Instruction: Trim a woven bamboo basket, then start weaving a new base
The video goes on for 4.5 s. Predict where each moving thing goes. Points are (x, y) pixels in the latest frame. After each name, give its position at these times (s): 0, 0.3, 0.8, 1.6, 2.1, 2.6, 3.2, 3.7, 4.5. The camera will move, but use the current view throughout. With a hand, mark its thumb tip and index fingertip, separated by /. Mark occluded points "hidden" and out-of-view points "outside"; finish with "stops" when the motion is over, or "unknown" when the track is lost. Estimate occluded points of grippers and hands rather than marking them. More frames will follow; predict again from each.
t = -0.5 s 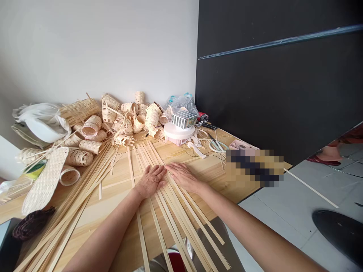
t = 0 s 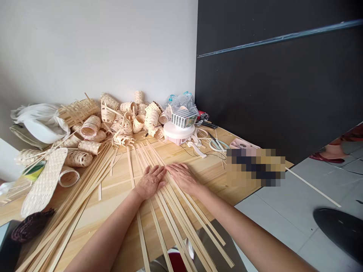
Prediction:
left hand: (166, 183)/(167, 170) (165, 182)/(167, 171) (165, 182)/(165, 172) (164, 181)/(165, 170) (153, 174)/(159, 169) (152, 182)/(157, 185) (161, 179)/(163, 177) (162, 169)/(162, 172) (159, 171)/(161, 173)
right hand: (172, 174)/(165, 167) (173, 173)/(166, 168) (170, 179)/(163, 175) (169, 178)/(162, 176) (168, 178)/(161, 176) (168, 178)/(162, 176) (169, 178)/(162, 175) stops

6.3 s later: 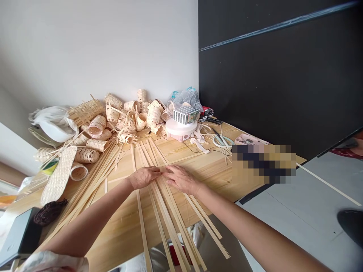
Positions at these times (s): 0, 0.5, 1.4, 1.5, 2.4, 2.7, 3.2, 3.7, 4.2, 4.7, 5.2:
left hand: (158, 176)/(162, 176) (159, 178)/(163, 177) (160, 174)/(162, 173) (157, 172)/(159, 169) (154, 183)/(158, 173) (155, 182)/(158, 174) (154, 173)/(157, 170) (155, 171)/(157, 171) (152, 173)/(158, 170) (150, 176)/(156, 172) (152, 178)/(156, 175)
right hand: (166, 180)/(161, 175) (166, 182)/(160, 174) (167, 181)/(163, 172) (167, 180)/(163, 171) (166, 183)/(160, 176) (166, 181)/(159, 174) (163, 178)/(155, 175) (163, 178)/(156, 172) (156, 167)/(155, 169) stops

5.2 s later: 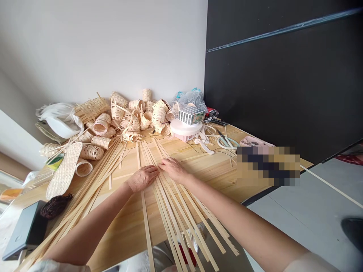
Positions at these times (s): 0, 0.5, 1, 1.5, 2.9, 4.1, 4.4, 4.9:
left hand: (157, 176)/(160, 174) (159, 177)/(163, 174) (161, 178)/(166, 173) (161, 177)/(167, 172) (161, 177)/(166, 171) (170, 179)/(173, 170) (168, 181)/(171, 171) (160, 182)/(163, 174)
right hand: (162, 168)/(159, 168) (165, 167)/(160, 167) (164, 167)/(160, 166) (166, 166)/(161, 166) (179, 161)/(172, 160) (178, 169)/(175, 170) (177, 170)/(175, 172) (175, 171)/(172, 176)

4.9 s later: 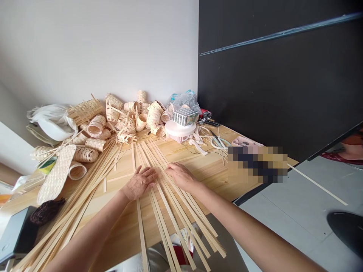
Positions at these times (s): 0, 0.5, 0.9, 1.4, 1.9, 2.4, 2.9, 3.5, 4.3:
left hand: (155, 183)/(158, 176) (157, 185)/(160, 175) (155, 186)/(160, 176) (155, 186)/(159, 176) (152, 185)/(157, 176) (147, 176)/(152, 173) (146, 177)/(151, 176) (142, 181)/(148, 178) (148, 177)/(148, 178)
right hand: (169, 172)/(167, 177) (164, 173)/(160, 175) (161, 174)/(159, 177) (160, 174)/(155, 174) (157, 175)/(149, 170) (156, 175)/(150, 173) (156, 176)/(148, 175) (152, 185)/(149, 180) (153, 185)/(150, 179)

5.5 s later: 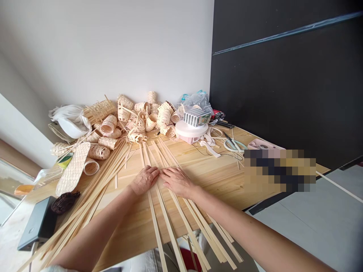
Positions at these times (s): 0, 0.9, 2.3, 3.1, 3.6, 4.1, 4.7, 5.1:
left hand: (159, 176)/(161, 173) (152, 173)/(156, 168) (148, 177)/(156, 175) (148, 165)/(150, 168) (154, 166)/(154, 168) (156, 163)/(156, 167) (155, 165)/(159, 166) (155, 165)/(156, 167)

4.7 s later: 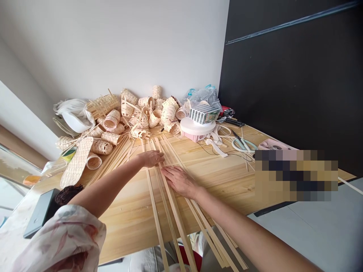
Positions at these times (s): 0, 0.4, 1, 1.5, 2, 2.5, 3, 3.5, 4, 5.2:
left hand: (158, 162)/(161, 163) (157, 162)/(158, 164) (157, 163)/(156, 164) (162, 174)/(165, 172) (162, 173)/(163, 169) (163, 173)/(167, 167) (162, 174)/(166, 167) (161, 174)/(165, 169) (161, 174)/(165, 168) (161, 171)/(167, 166)
right hand: (167, 179)/(160, 172) (167, 179)/(159, 171) (166, 180)/(159, 176) (166, 180)/(159, 175) (166, 181)/(160, 172) (167, 181)/(162, 174) (173, 165)/(164, 159) (172, 165)/(165, 158) (171, 164)/(162, 159) (203, 238)/(187, 200)

